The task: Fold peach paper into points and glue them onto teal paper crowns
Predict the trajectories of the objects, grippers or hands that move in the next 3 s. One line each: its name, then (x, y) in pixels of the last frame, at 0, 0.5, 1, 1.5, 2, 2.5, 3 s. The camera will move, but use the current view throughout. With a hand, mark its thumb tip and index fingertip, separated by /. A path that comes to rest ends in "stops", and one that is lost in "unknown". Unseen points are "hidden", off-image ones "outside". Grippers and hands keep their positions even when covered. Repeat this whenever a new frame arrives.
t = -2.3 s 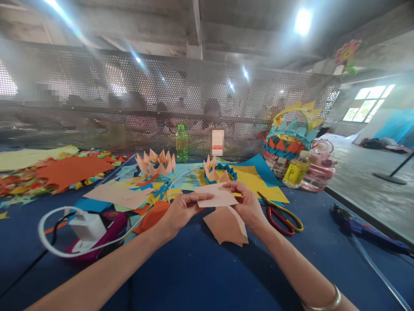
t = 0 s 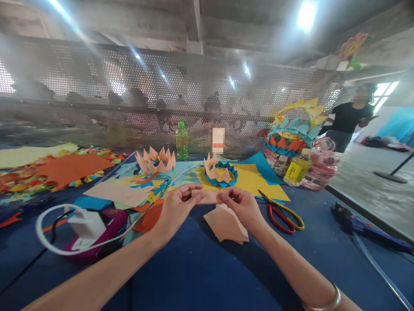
peach paper square: (210, 197) (209, 198) (207, 200) (211, 202) (211, 214) (227, 225) (227, 249)
left hand: (206, 195)/(202, 189) (205, 194)/(202, 194) (212, 200)/(207, 197) (214, 204)/(208, 205) (218, 214)/(212, 216) (218, 233)/(225, 229) (231, 309)/(241, 267)
right hand: (220, 194)/(222, 201) (220, 194)/(224, 202) (219, 196)/(223, 203) (214, 202)/(224, 207) (218, 207)/(227, 216) (232, 220)/(247, 229) (240, 243)/(249, 258)

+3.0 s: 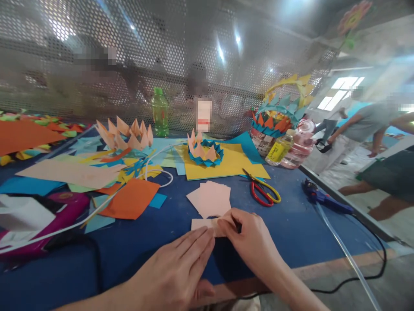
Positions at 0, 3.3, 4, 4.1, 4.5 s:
peach paper square: (210, 227) (214, 229) (207, 228) (207, 228) (218, 232)
left hand: (213, 284)/(225, 243) (195, 275)/(203, 256) (203, 276)/(205, 251) (203, 276)/(208, 255) (208, 251)/(208, 228)
right hand: (223, 220)/(231, 233) (240, 246)/(224, 240) (210, 230)/(204, 219) (213, 228)/(210, 223) (228, 220)/(224, 226)

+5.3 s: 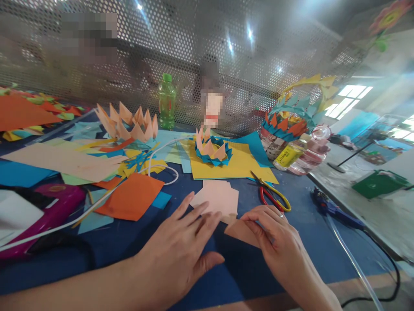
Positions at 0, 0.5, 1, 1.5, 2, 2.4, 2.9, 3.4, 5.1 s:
peach paper square: (243, 232) (227, 240) (231, 238) (230, 239) (230, 240) (229, 241) (220, 235) (223, 236) (218, 231)
left hand: (220, 255)/(225, 220) (216, 232)/(221, 231) (215, 236)/(223, 236) (213, 238)/(223, 238) (212, 242)/(224, 241) (209, 242)/(222, 237) (210, 240)/(218, 230) (200, 237)/(214, 221) unknown
right hand: (249, 221)/(244, 226) (237, 228)/(231, 233) (241, 227)/(235, 232) (240, 228)/(234, 233) (240, 228)/(234, 233) (240, 230)/(232, 236) (223, 246)/(213, 247) (234, 257)/(225, 263) (228, 244)/(233, 256)

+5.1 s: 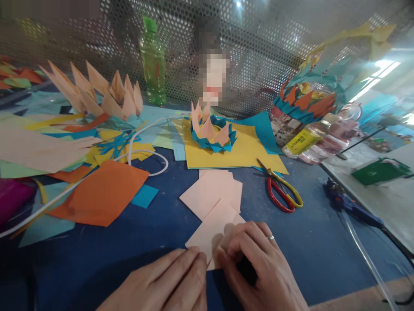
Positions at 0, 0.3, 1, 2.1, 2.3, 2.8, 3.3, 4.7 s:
peach paper square: (215, 234) (216, 233) (216, 234) (225, 235) (222, 237) (227, 241) (214, 246) (209, 237)
right hand: (228, 251)/(234, 268) (228, 251)/(233, 267) (240, 249)/(233, 249) (247, 260)/(232, 268) (248, 259)/(232, 269) (252, 273)/(225, 276) outside/(222, 287) (244, 297)/(220, 280)

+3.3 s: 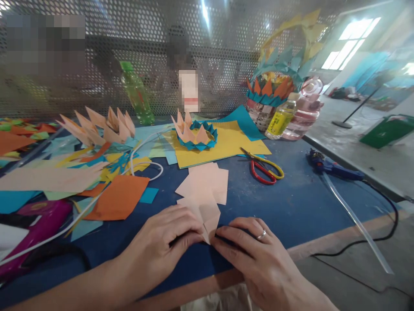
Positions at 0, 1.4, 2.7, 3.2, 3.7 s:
left hand: (201, 230)/(203, 237) (191, 257)/(209, 242) (191, 258)/(208, 243) unknown
right hand: (233, 255)/(211, 242) (226, 244)/(212, 240) (215, 217)/(214, 225) stops

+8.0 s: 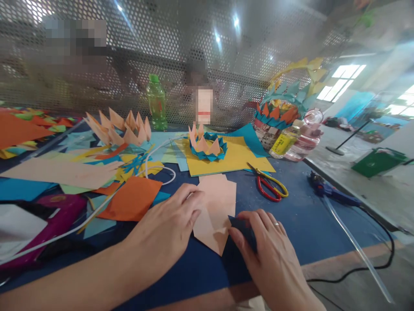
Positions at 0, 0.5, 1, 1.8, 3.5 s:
peach paper square: (211, 226) (213, 232) (226, 242) (223, 236) (218, 233)
left hand: (195, 207)/(205, 196) (187, 209)/(211, 189) (195, 251)/(222, 252) (207, 255)/(220, 258) unknown
right hand: (233, 229)/(237, 224) (238, 227)/(230, 225) (227, 210)/(211, 211) (235, 254)/(234, 256) (233, 242)/(237, 243)

